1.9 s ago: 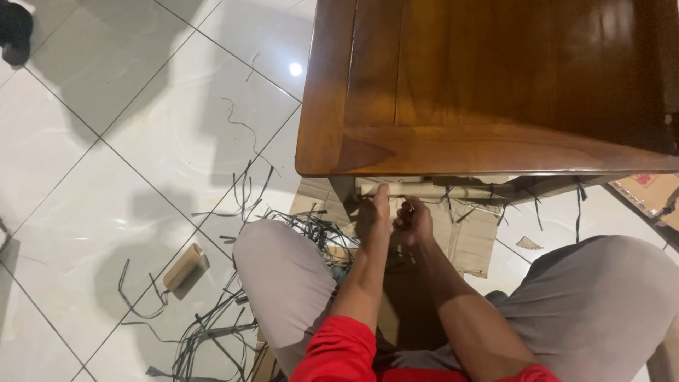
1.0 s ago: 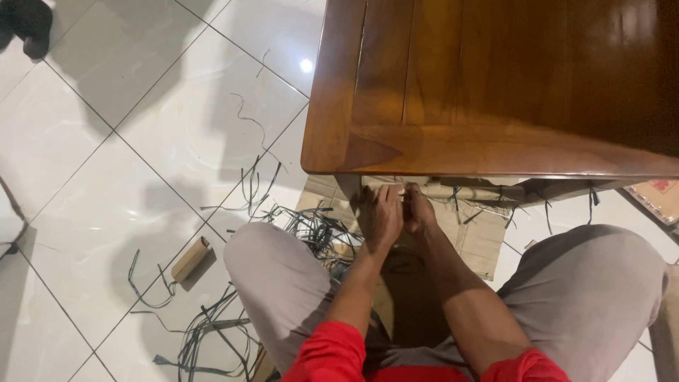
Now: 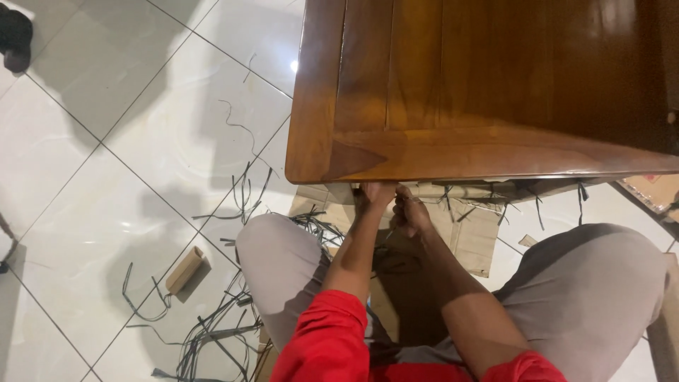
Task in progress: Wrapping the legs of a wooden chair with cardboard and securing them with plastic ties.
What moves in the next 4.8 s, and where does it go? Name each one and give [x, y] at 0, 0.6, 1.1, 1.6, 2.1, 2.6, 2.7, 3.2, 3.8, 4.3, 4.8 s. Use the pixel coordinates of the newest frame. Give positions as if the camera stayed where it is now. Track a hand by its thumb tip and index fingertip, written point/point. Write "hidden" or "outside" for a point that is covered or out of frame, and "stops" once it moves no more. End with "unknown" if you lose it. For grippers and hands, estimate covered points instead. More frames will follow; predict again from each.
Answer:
thin plastic tie: [398, 193] [394, 189] [394, 187] [396, 186] [394, 183] [391, 191] [390, 191] [393, 202] [382, 201] [381, 203] [390, 199]
left hand: [390, 170]/[385, 174] [389, 184]/[388, 181] [391, 181]/[392, 183] [392, 183]/[392, 193] [389, 184]/[386, 193] [389, 181]/[390, 191] [390, 183]/[391, 192] [391, 182]/[394, 197] [385, 203]/[383, 201] [386, 203]/[384, 207] [385, 206]/[386, 209]
right hand: [395, 185]/[402, 203] [398, 197]/[394, 208] [403, 190]/[399, 190] [398, 168]/[406, 171] [437, 176]/[437, 174] [399, 208]/[410, 195] [395, 207]/[409, 192] [394, 203]/[390, 213] [380, 234]/[383, 229] [381, 236]/[382, 230] [399, 198]/[397, 201]

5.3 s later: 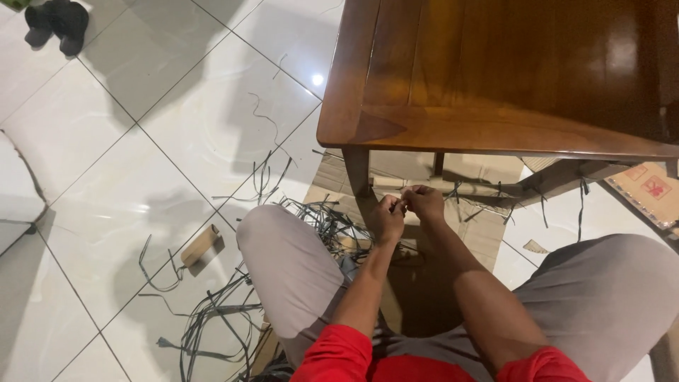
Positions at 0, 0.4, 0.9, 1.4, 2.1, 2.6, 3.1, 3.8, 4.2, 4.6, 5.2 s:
thin plastic tie: [403, 195] [401, 193] [403, 191] [403, 188] stops
left hand: [402, 203]/[402, 205] [398, 206]/[399, 208] [402, 190]/[399, 194] [399, 192]/[400, 194] [407, 180]/[407, 182] [400, 184]/[410, 181] [403, 184]/[408, 183] [398, 181]/[408, 179] [402, 185]/[406, 184] [399, 175]/[402, 173] [399, 176]/[399, 170]
right hand: [407, 193]/[408, 194] [406, 194]/[407, 195] [405, 197]/[406, 198] [407, 194]/[404, 187] [404, 194]/[404, 191] [410, 187]/[408, 191] [410, 186]/[421, 188] [411, 185]/[410, 193] [411, 185]/[411, 191] [409, 190]/[409, 193] [408, 194]/[410, 197]

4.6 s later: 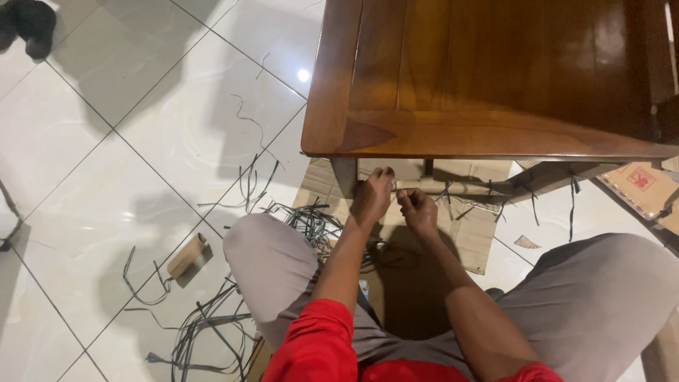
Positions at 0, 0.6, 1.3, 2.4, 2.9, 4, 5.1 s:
right hand: [401, 196]/[401, 199] [400, 200]/[402, 203] [399, 190]/[402, 189] [401, 186]/[414, 186] [400, 189]/[403, 186] [403, 189]/[403, 188] [400, 199]/[404, 200]

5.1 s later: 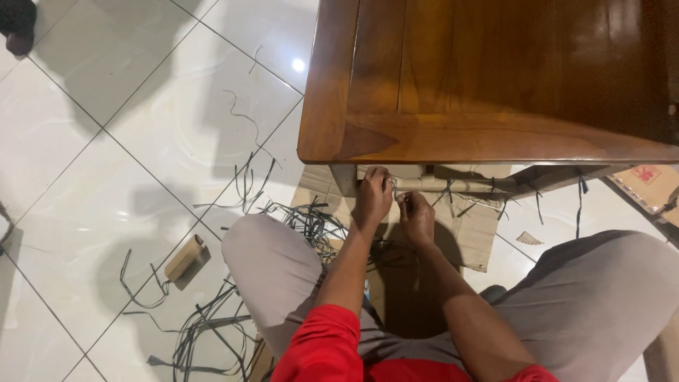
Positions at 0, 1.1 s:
right hand: [398, 198]/[402, 198] [396, 236]/[399, 237]

